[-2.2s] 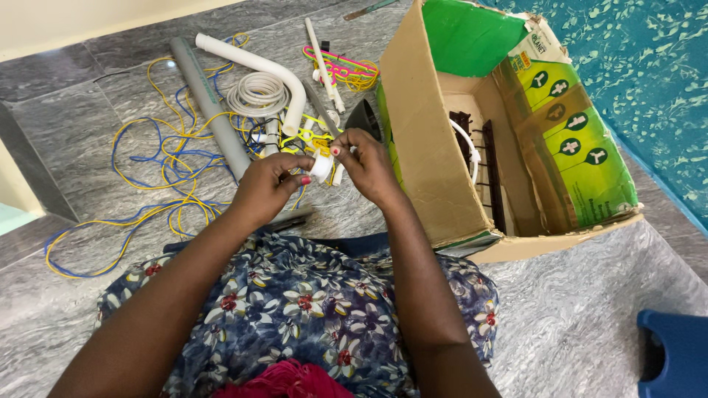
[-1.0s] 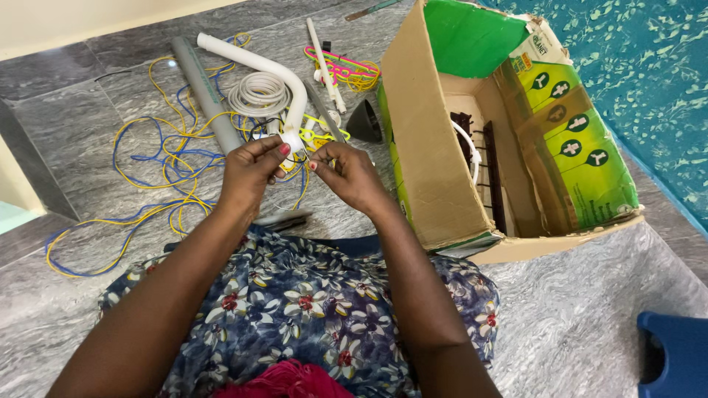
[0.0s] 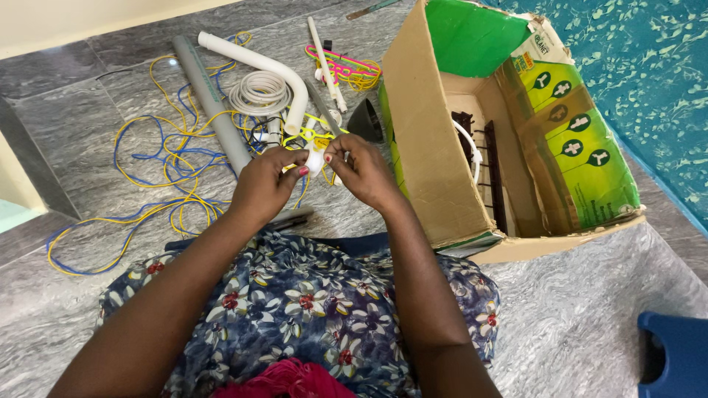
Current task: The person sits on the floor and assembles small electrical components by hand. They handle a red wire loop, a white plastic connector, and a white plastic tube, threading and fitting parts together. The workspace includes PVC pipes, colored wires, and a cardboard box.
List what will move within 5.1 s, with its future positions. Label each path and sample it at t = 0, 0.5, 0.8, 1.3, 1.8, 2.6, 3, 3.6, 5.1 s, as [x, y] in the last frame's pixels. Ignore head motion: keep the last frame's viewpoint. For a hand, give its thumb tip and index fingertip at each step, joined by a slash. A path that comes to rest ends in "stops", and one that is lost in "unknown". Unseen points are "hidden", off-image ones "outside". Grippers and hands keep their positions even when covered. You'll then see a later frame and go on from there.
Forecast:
small white plastic spool: [314, 161] [323, 162] [313, 145] [306, 147] [313, 154] [327, 168] [323, 155] [311, 146] [321, 152]
right hand: [329, 158]/[334, 157] [339, 148]/[341, 145] [322, 165]/[323, 161] [307, 176]/[311, 174] [321, 161]/[326, 165] [340, 146]/[342, 148] [328, 155]/[324, 154] [307, 176]/[307, 178] [336, 151]/[335, 150]

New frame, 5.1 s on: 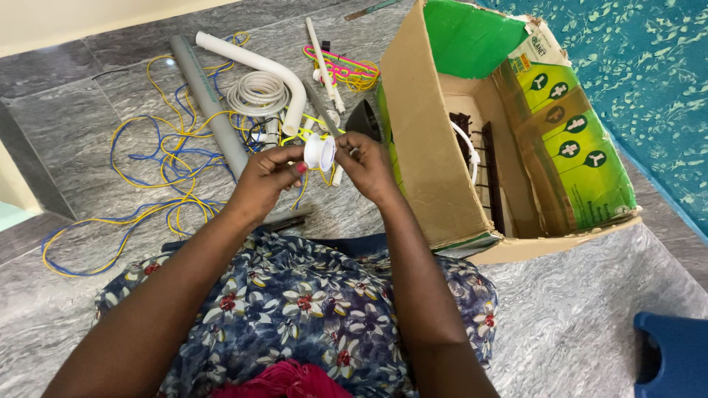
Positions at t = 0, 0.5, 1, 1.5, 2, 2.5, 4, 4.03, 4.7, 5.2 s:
small white plastic spool: [320, 153] [301, 144] [306, 146] [314, 156] [322, 163] [322, 165] [311, 148] [312, 148] [317, 161] [325, 167]
left hand: [306, 168]/[313, 153] [297, 159]/[299, 145] [298, 165]/[298, 148] [299, 172]/[305, 156] [301, 175]/[311, 159] [299, 175]/[312, 160] [303, 167]/[301, 150] [302, 167]/[300, 150] [295, 174]/[309, 156] [299, 178]/[313, 163]
right hand: [334, 151]/[334, 150] [305, 174]/[305, 171] [314, 165]/[317, 165] [328, 154]/[329, 155] [334, 150]/[336, 151] [332, 153]/[335, 155] [313, 179]/[312, 179] [313, 178]/[313, 179] [326, 159]/[327, 163] [334, 153]/[335, 154]

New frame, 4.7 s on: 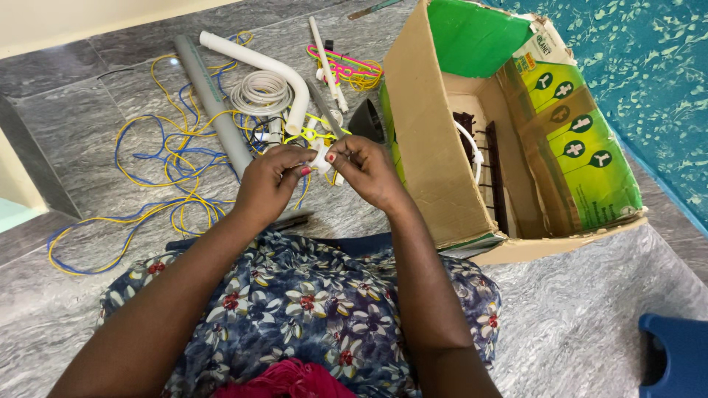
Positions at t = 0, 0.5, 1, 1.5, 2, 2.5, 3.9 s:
small white plastic spool: [321, 158] [329, 164] [337, 169] [316, 144] [318, 153] [325, 161] [301, 138]
left hand: [299, 172]/[313, 154] [303, 176]/[317, 160] [318, 182]/[326, 168] [303, 162]/[305, 146] [296, 168]/[310, 152] [297, 171]/[316, 155] [295, 150]/[297, 138]
right hand: [331, 157]/[331, 160] [338, 151]/[339, 151] [345, 148]/[345, 146] [323, 172]/[324, 171] [330, 163]/[333, 164] [339, 151]/[341, 152] [317, 164]/[317, 159]

